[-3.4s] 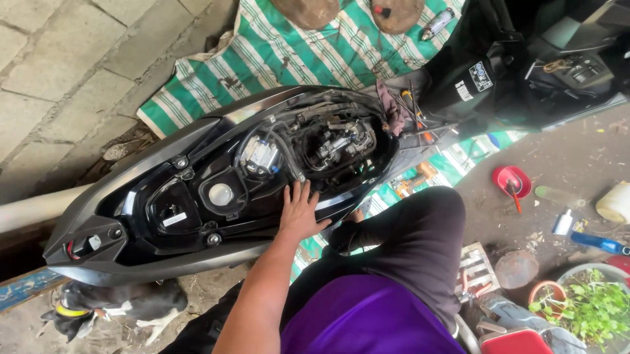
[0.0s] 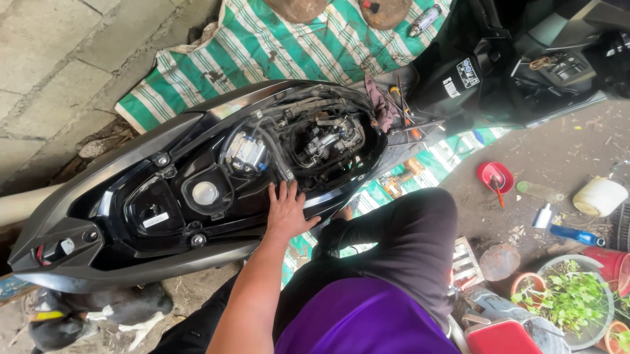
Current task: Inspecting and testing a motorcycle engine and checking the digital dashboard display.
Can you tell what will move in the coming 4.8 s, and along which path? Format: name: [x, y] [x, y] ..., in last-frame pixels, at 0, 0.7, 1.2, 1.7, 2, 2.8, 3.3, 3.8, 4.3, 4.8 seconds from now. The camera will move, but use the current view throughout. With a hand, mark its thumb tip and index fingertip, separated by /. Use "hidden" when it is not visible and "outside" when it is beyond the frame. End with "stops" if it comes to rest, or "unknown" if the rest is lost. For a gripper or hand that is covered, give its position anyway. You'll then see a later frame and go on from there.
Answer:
left hand: [319, 219]/[301, 195] [320, 217]/[302, 191] [437, 94]/[434, 83] outside outside [296, 222]/[281, 194] [299, 227]/[281, 195] stops

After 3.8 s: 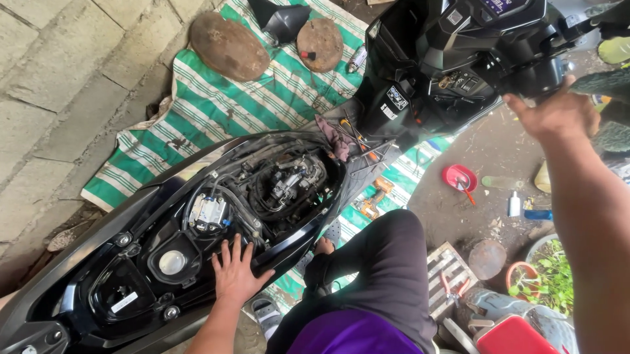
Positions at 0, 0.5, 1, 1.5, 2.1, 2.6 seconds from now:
left hand: [273, 270]/[250, 243] [273, 270]/[250, 243] [273, 270]/[250, 243] [282, 240]/[259, 221] [410, 27]/[412, 5] [415, 6]/outside
right hand: [503, 92]/[569, 86] [505, 92]/[565, 99] [510, 91]/[565, 100] [505, 90]/[572, 73] [507, 89]/[566, 70] [504, 92]/[564, 74]

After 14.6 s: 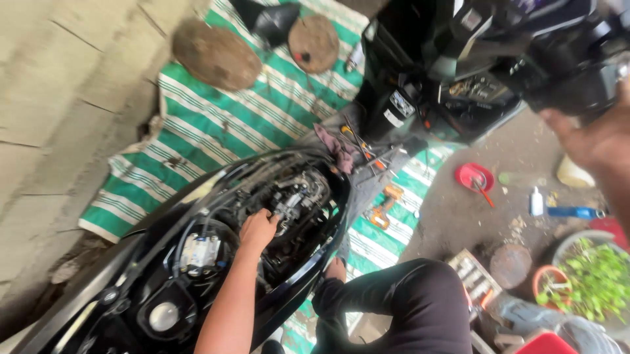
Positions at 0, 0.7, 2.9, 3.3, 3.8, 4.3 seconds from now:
black scooter throttle grip: hidden [613, 96] [623, 97] stops
left hand: [274, 215]/[267, 219] [233, 296]/[198, 283] [234, 296]/[205, 285] stops

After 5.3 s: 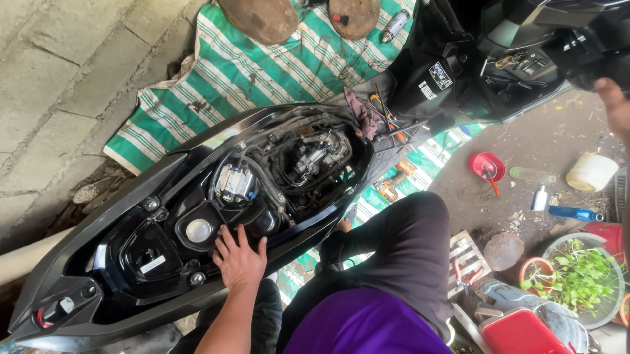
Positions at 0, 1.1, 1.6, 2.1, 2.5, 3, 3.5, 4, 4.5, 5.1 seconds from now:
left hand: [264, 239]/[239, 226] [264, 237]/[240, 223] [264, 238]/[240, 224] [264, 238]/[238, 224] [352, 174]/[335, 151] [508, 53]/[526, 0] [504, 29]/outside [504, 29]/outside [493, 15]/outside [486, 19]/outside

